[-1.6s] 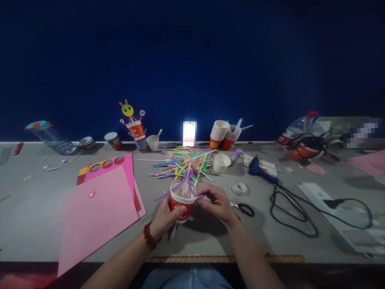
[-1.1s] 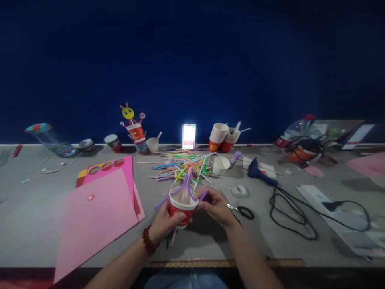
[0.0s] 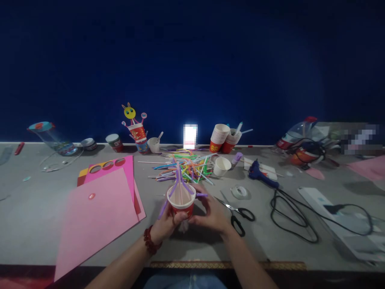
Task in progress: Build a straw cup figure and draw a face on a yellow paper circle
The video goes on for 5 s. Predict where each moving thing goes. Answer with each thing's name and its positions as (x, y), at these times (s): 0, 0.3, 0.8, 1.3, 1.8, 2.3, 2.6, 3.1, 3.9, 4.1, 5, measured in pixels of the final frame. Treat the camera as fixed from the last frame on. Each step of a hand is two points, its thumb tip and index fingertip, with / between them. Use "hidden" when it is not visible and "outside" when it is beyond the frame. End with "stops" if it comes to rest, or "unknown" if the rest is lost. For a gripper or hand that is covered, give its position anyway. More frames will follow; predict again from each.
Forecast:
red paper cup with purple straws: (182, 203) (189, 201) (191, 207) (192, 206) (193, 206) (191, 202) (189, 198) (183, 193) (178, 190) (177, 191) (190, 210)
left hand: (195, 213)/(193, 192) (185, 211)/(185, 188) (187, 211)/(190, 205) (189, 205)/(183, 206) (187, 206)/(185, 207) (182, 218)/(185, 187) (199, 212)/(195, 186) (194, 202)/(190, 183) (187, 190)/(184, 178) (187, 191)/(183, 177) (194, 220)/(201, 193)
right hand: (198, 224)/(197, 188) (200, 220)/(197, 192) (204, 228)/(198, 198) (206, 229)/(198, 197) (206, 228)/(198, 197) (202, 225)/(198, 196) (198, 216)/(197, 192) (197, 212)/(199, 186) (191, 220)/(191, 220) (191, 218)/(192, 220) (206, 184)/(204, 186)

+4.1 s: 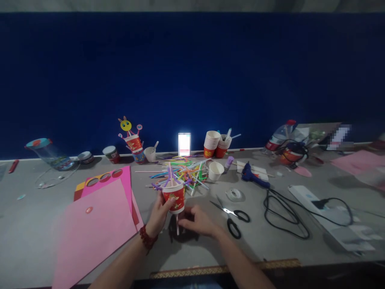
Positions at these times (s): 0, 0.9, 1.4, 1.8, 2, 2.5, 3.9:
red paper cup with purple straws: (174, 197) (186, 214) (185, 210) (185, 211) (187, 211) (181, 206) (142, 177)
left hand: (183, 196)/(179, 184) (190, 223)/(196, 197) (195, 221)/(193, 195) (198, 223)/(194, 194) (201, 225)/(195, 195) (193, 209)/(188, 191) (139, 231)/(141, 216)
right hand: (188, 222)/(190, 225) (200, 188)/(199, 191) (199, 184)/(200, 189) (195, 184)/(196, 189) (196, 182)/(195, 189) (203, 183)/(197, 190) (190, 196)/(189, 203)

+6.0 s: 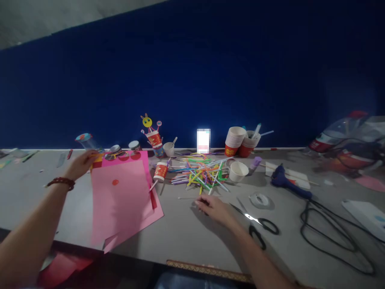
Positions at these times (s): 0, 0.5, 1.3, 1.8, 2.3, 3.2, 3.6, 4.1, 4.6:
yellow paper sheet with round holes: (98, 161) (128, 189) (191, 248) (182, 241) (183, 238) (186, 234) stops
short white paper cup: (238, 172) (238, 172) (238, 172) (238, 172) (238, 172) (212, 195) (211, 198) (211, 196) (218, 185)
right hand: (205, 203)/(207, 209) (206, 199)/(205, 192) (237, 255)/(236, 226) (230, 235)/(229, 227) (239, 215)/(232, 207) (221, 202)/(222, 175) (221, 211)/(220, 180) (236, 211)/(225, 188) (266, 202)/(263, 189)

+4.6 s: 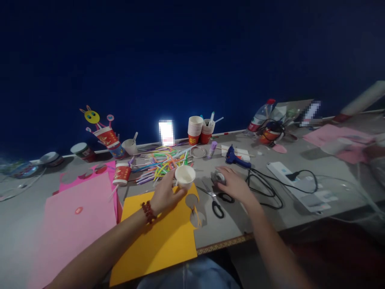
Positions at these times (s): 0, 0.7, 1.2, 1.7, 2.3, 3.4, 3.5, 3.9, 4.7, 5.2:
short white paper cup: (185, 177) (211, 163) stops
clear tape roll: (217, 177) (218, 187) (174, 192) (179, 193) stops
black pen: hidden hidden hidden hidden hidden hidden hidden hidden (212, 119) (226, 112)
left hand: (195, 188)/(193, 171) (222, 186)/(220, 168) (184, 198)/(185, 187) (188, 199)/(188, 185) (183, 200)/(185, 184) (188, 199)/(187, 184) stops
right hand: (226, 181)/(223, 170) (230, 195)/(230, 175) (195, 209)/(193, 187) (198, 212)/(197, 194) (193, 183)/(186, 180) (204, 195)/(196, 191) (204, 195)/(195, 190) (204, 192)/(196, 190) (223, 110)/(225, 112) (249, 97)/(250, 95)

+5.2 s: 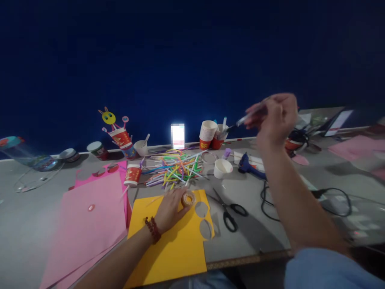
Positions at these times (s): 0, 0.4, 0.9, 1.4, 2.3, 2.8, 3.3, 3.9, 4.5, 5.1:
black pen: (245, 119) (217, 185) (207, 187) (206, 187) (228, 207) (220, 186) (210, 186) (199, 182) (209, 196) (214, 202)
left hand: (197, 206)/(198, 189) (197, 206)/(198, 190) (199, 207)/(198, 190) (198, 206)/(198, 190) (207, 222)/(199, 245) (195, 212)/(203, 207) (197, 216)/(199, 214) (197, 215)/(198, 215) (197, 215)/(198, 215) (195, 214)/(202, 208)
right hand: (274, 104)/(276, 102) (235, 175)/(235, 173) (213, 188)/(215, 196) (211, 187)/(214, 199) (237, 201)/(233, 211) (221, 187)/(219, 191) (209, 185)/(210, 189) (203, 183)/(204, 188) (211, 196)/(210, 201) (214, 201)/(213, 206)

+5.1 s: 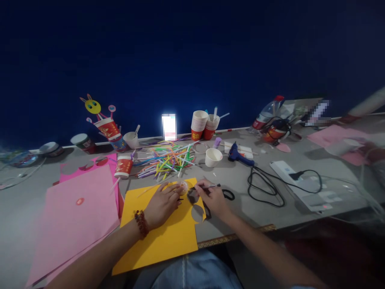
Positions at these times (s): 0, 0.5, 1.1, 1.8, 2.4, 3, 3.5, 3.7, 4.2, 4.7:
black pen: (205, 188) (192, 199) (202, 192) (205, 181) (180, 172) (162, 185) (168, 185) (166, 184) (164, 185) (167, 183)
left hand: (187, 201)/(194, 195) (186, 202)/(195, 192) (186, 201)/(195, 193) (188, 202)/(189, 202) (190, 206)/(187, 205) (184, 209)/(188, 196) (188, 211)/(185, 207) (188, 211)/(184, 209) (187, 212)/(180, 213) unknown
right hand: (205, 188)/(204, 192) (194, 199)/(190, 200) (202, 192)/(201, 195) (205, 181)/(205, 185) (183, 175)/(186, 178) (169, 190)/(175, 191) (171, 191)/(175, 192) (172, 191)/(177, 193) (174, 192)/(177, 193) (172, 189)/(177, 190)

